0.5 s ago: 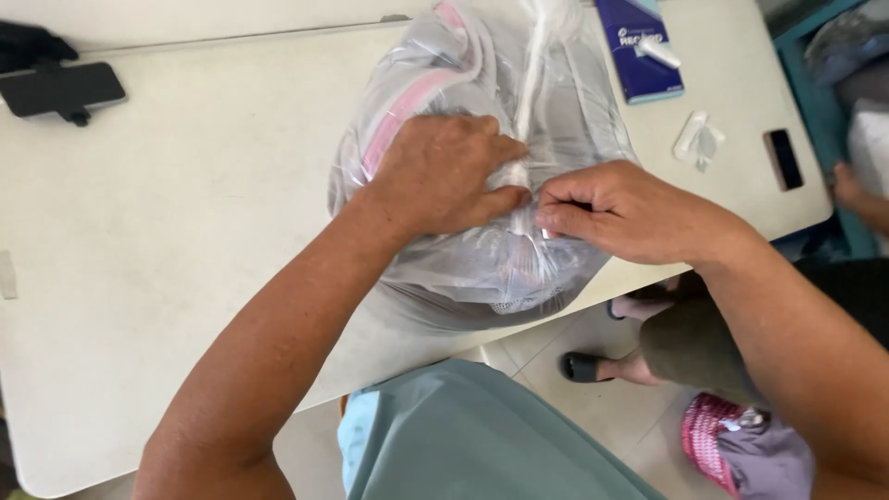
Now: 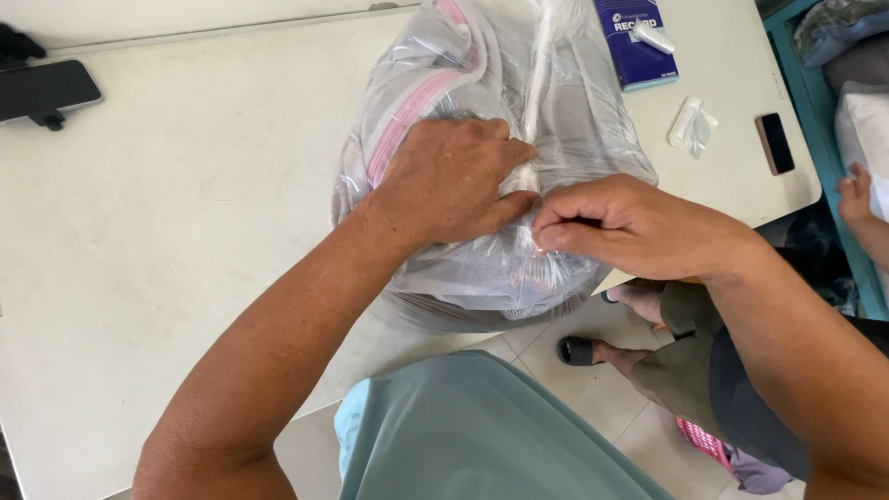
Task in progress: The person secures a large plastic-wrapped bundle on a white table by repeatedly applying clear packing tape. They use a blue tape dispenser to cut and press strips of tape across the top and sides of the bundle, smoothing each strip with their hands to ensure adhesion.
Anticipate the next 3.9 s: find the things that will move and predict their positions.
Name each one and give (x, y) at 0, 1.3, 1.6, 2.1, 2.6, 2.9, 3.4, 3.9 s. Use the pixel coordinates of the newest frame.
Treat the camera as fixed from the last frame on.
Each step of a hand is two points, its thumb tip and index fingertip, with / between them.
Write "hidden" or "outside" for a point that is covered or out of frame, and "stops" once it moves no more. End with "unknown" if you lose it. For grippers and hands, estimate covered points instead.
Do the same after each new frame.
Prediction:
plastic-wrapped bundle of gray and pink laundry: (493, 164) (492, 164) (491, 170) (463, 221) (398, 250) (339, 177) (361, 174) (343, 166)
left hand: (535, 198)/(513, 166) (539, 189)/(505, 165) (555, 189)/(526, 173) (446, 253)/(466, 235) (373, 277)/(326, 258) (313, 185)/(281, 133) (334, 186)/(289, 144) (328, 179)/(286, 140)
right hand: (543, 236)/(536, 253) (658, 106)/(644, 103) (592, 102)/(563, 102) (571, 292)/(547, 272) (442, 344)/(422, 317) (429, 292)/(428, 275) (586, 237)/(575, 248) (582, 237)/(581, 244)

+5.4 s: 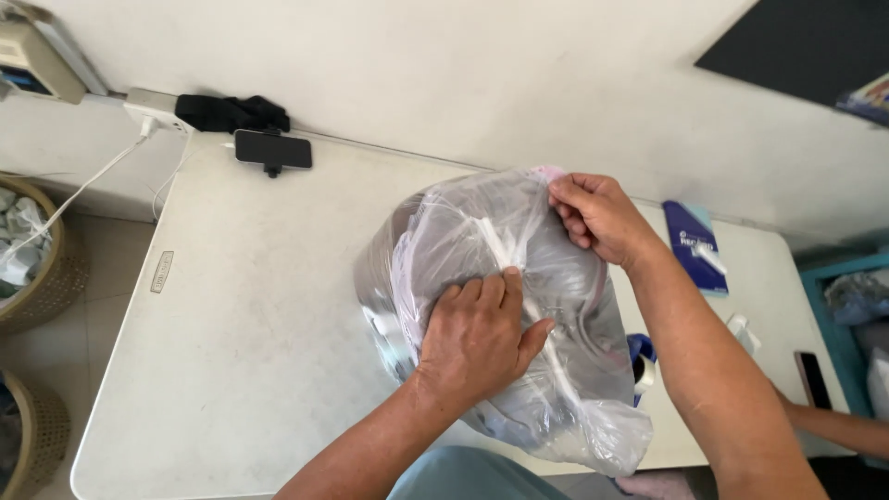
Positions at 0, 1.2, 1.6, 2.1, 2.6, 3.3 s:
plastic-wrapped bundle of gray and pink laundry: (500, 308) (503, 304) (512, 311) (558, 303) (537, 295) (534, 294)
left hand: (548, 325)/(511, 278) (546, 327)/(509, 280) (544, 333)/(515, 283) (551, 322)/(533, 276) (527, 311)/(511, 269) (516, 305)/(507, 266)
right hand: (548, 189)/(553, 205) (555, 217)/(577, 223) (572, 226)/(581, 233) (662, 431)/(663, 436) (634, 405)/(629, 413) (635, 433)/(630, 433)

